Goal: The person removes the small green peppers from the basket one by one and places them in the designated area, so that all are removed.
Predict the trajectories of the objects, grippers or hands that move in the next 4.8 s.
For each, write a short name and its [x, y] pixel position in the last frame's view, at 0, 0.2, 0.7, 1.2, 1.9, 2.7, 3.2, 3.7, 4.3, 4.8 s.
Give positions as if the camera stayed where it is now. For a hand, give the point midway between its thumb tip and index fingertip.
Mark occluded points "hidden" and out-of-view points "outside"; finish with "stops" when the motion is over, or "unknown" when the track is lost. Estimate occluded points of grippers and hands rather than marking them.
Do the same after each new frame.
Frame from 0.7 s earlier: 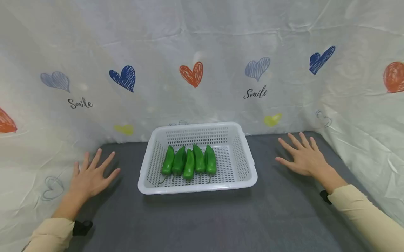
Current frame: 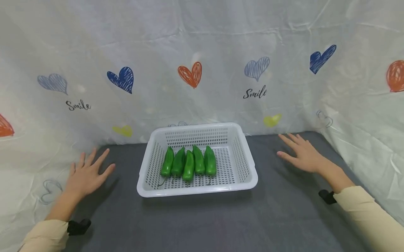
left hand: [108, 156] [104, 148] [137, 146] [147, 149] stops
right hand: [278, 144] [277, 135] [252, 123] [225, 121] [206, 128] [200, 141] [201, 145] [203, 150] [202, 151] [202, 148]

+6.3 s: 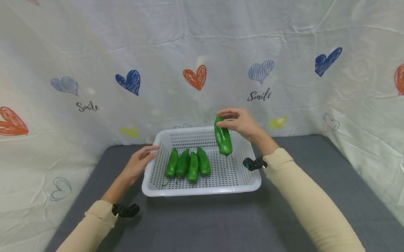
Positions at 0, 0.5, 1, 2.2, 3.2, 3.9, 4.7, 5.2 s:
small green pepper: [223, 137] [231, 137] [247, 134] [269, 142] [264, 151] stops
right hand: [217, 120] [224, 119] [241, 117] [265, 126] [258, 137] [258, 140] [263, 135] [262, 127]

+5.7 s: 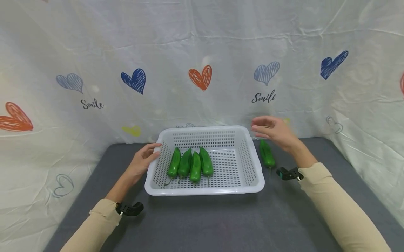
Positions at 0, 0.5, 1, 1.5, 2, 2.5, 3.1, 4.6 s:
right hand: [252, 126] [234, 122] [217, 123] [208, 127] [202, 132] [198, 137] [200, 146] [199, 152]

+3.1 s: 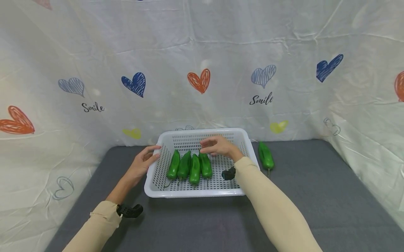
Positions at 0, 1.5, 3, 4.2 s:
small green pepper: [205, 165] [205, 165] [206, 158] [211, 145]
right hand: [199, 148] [198, 154] [198, 146] [204, 131]

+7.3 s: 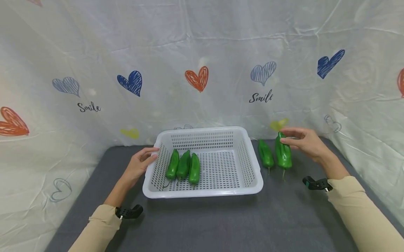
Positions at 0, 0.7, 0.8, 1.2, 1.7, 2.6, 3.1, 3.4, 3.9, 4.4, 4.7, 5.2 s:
right hand: [280, 136] [280, 138] [279, 138] [277, 140] [276, 141] [277, 143] [279, 140] [282, 139] [279, 137] [270, 132] [262, 129] [247, 125]

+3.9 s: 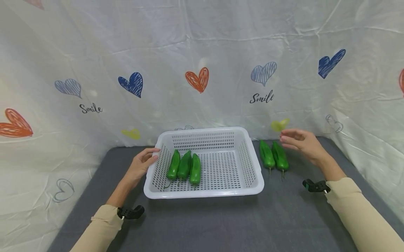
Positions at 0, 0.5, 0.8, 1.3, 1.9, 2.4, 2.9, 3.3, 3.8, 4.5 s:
right hand: [280, 137] [270, 132] [263, 130] [247, 126] [224, 121] [211, 121] [202, 127] [197, 130] [194, 137] [193, 149]

